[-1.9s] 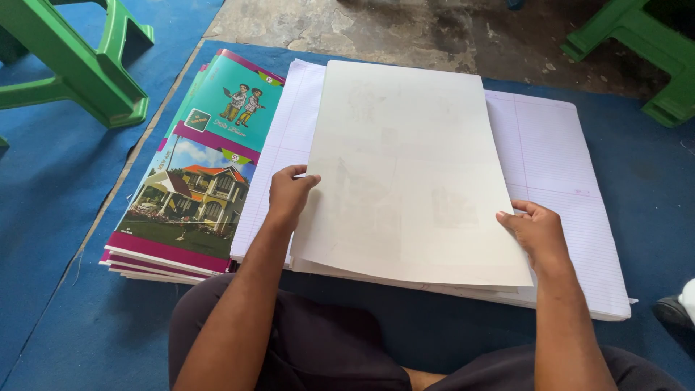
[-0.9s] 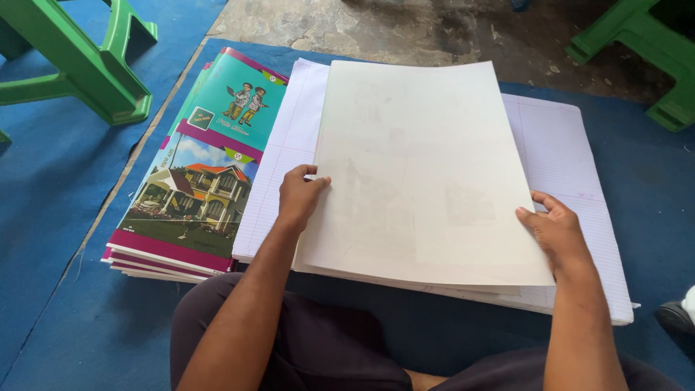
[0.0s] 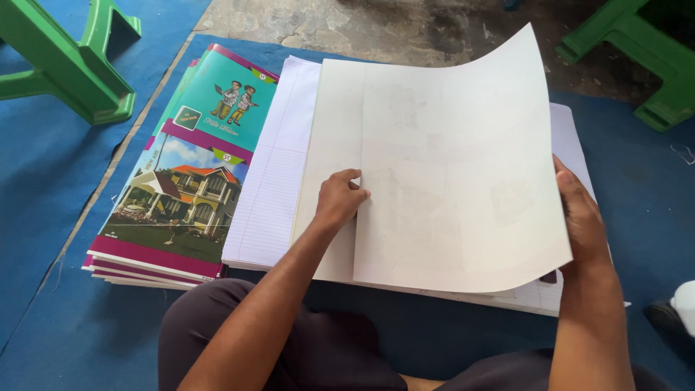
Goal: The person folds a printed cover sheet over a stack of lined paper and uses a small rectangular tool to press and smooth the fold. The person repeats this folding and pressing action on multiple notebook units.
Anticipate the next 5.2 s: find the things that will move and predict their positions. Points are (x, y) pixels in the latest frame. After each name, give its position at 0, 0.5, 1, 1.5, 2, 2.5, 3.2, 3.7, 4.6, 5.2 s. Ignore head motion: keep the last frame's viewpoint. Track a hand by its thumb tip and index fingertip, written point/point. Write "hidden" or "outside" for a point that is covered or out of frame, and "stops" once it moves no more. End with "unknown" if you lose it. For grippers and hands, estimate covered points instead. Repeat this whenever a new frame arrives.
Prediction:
printed notebook cover sheet: (456, 174) (439, 171) (440, 149) (419, 141) (418, 146) (420, 154) (420, 159) (421, 157) (419, 159) (416, 163)
left hand: (364, 194)/(357, 173) (363, 194)/(357, 175) (372, 189)/(383, 178) (389, 165)/(391, 176) (387, 167)/(389, 180) (384, 172)/(362, 161) (382, 182)/(363, 163) (372, 179)/(371, 173) (371, 178)/(370, 175) (371, 180)/(374, 159)
right hand: (559, 168)/(529, 146) (464, 187)/(468, 161) (419, 204)/(417, 175) (390, 212)/(393, 181) (424, 139)/(443, 111) (418, 154)/(436, 125) (417, 162)/(436, 133) (427, 150)/(439, 129) (429, 153)/(443, 127) (424, 157)/(437, 135)

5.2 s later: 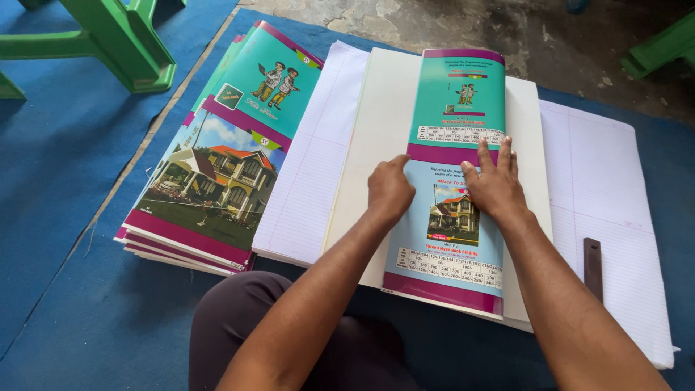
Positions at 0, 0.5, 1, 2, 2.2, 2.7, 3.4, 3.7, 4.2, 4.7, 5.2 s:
printed notebook cover sheet: (454, 168) (455, 167) (458, 164) (463, 160) (465, 162) (469, 162) stops
dark brown rectangular creasing tool: (593, 270) (593, 270) (593, 270) (593, 270) (593, 270) (593, 270) (605, 208) (533, 183) (512, 195) (513, 166) (515, 128)
left hand: (400, 181)/(406, 158) (429, 189)/(432, 181) (427, 192)/(435, 168) (441, 204)/(446, 179) (445, 211)/(445, 181) (447, 213)/(454, 173) (451, 212)/(460, 171) (450, 210)/(460, 171) (450, 210)/(460, 166) (449, 214)/(469, 176) (448, 209)/(470, 174)
right hand: (464, 163)/(483, 140) (461, 171)/(481, 148) (462, 170)/(494, 139) (505, 146)/(495, 146) (536, 174)/(545, 164) (584, 255)/(605, 263) (592, 214)/(593, 191) (535, 200)/(518, 177) (523, 207)/(498, 200) (521, 181)/(502, 174) (515, 140)/(509, 142)

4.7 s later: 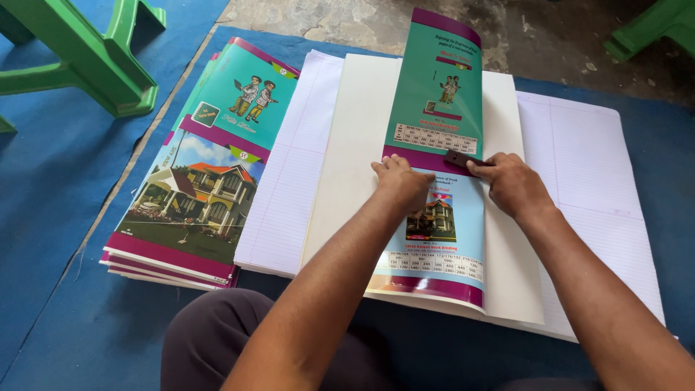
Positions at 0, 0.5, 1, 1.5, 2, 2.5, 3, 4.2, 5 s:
printed notebook cover sheet: (434, 162) (434, 163) (436, 160) (435, 156) (434, 163) (435, 172) (441, 176) (441, 184) (442, 187)
dark brown rectangular creasing tool: (470, 163) (472, 124) (473, 95) (475, 72) (475, 72) (475, 110) (475, 161) (464, 261) (463, 329)
left hand: (415, 216)/(434, 175) (413, 211)/(435, 173) (416, 193)/(435, 170) (422, 184)/(434, 165) (420, 191)/(432, 171) (418, 207)/(435, 176) (423, 221)/(419, 165) (424, 228)/(413, 171) (425, 228)/(411, 176)
right hand: (487, 176)/(467, 170) (479, 134)/(474, 136) (478, 104)/(475, 106) (477, 77)/(479, 83) (490, 96)/(479, 78) (492, 130)/(478, 108) (494, 178)/(475, 157) (483, 270)/(462, 249) (492, 329)/(464, 311)

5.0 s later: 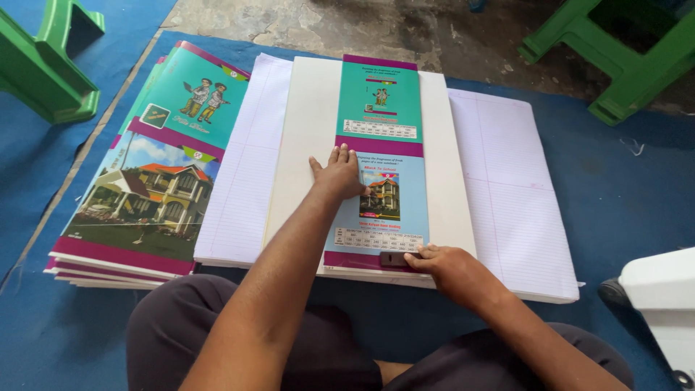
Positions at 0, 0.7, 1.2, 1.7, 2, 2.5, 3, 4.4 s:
printed notebook cover sheet: (379, 155) (385, 158) (386, 154) (384, 150) (382, 147) (382, 144) (381, 142) (349, 126)
dark brown rectangular creasing tool: (404, 261) (414, 247) (499, 217) (497, 208) (500, 222) stops
left hand: (369, 194)/(352, 150) (373, 228)/(356, 193) (380, 231)/(361, 197) (380, 225)/(361, 195) (379, 219)/(359, 189) (376, 214)/(354, 186) (378, 214)/(354, 186) (383, 169)/(375, 157)
right hand: (432, 265)/(408, 254) (438, 263)/(421, 245) (507, 228)/(505, 207) (481, 217)/(485, 217) (436, 220)/(439, 232) (433, 236)/(430, 224) (439, 241)/(444, 217) (384, 235)/(389, 192)

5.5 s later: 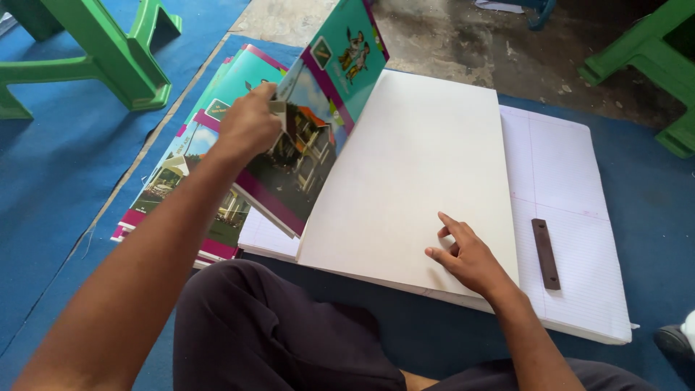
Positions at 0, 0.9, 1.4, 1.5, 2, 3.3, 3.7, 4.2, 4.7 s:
printed notebook cover sheet: (312, 116) (219, 143) stops
left hand: (268, 116)/(275, 87) (164, 153)/(164, 123) (158, 160)/(160, 136) (159, 163)/(159, 139) (162, 166)/(157, 143) (318, 179)/(306, 164) (343, 205)/(321, 183) (342, 205)/(319, 174) (324, 176)/(307, 172)
right hand: (427, 250)/(441, 214) (422, 254)/(435, 217) (419, 253)/(433, 216) (419, 254)/(433, 217) (418, 253)/(432, 218) (467, 239)/(499, 217) (472, 242)/(492, 237) (498, 237)/(516, 231) (517, 224)/(514, 219)

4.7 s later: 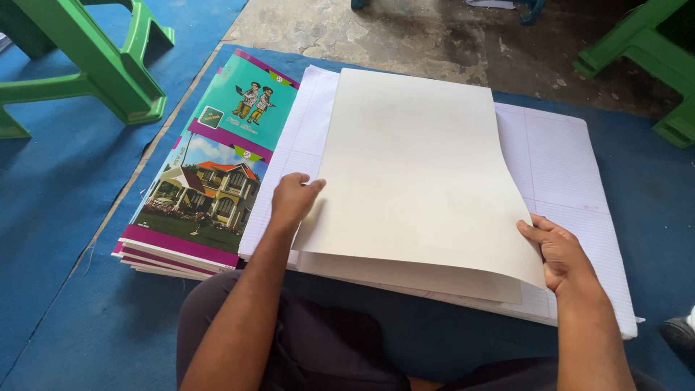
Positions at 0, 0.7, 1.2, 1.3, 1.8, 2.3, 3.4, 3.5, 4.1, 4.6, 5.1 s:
printed notebook cover sheet: (420, 174) (421, 179) (433, 179) (434, 180) (444, 185) (461, 184) (448, 169) (446, 158) (412, 151) (408, 153) (406, 160)
left hand: (324, 182)/(306, 179) (332, 197)/(324, 197) (342, 199)/(331, 201) (342, 199)/(331, 196) (342, 198)/(337, 182) (359, 200)/(355, 180) (376, 201)/(385, 194) (377, 198)/(384, 193) (387, 180)/(379, 198) (381, 180)/(376, 194) (372, 186)/(350, 165)
right hand: (521, 222)/(517, 217) (513, 236)/(521, 225) (533, 228)/(539, 217) (530, 227)/(535, 214) (547, 231)/(553, 216) (579, 195)/(557, 183) (430, 223)/(429, 196) (423, 226)/(423, 199) (382, 218)/(387, 193) (407, 150)/(425, 121) (400, 163)/(418, 134)

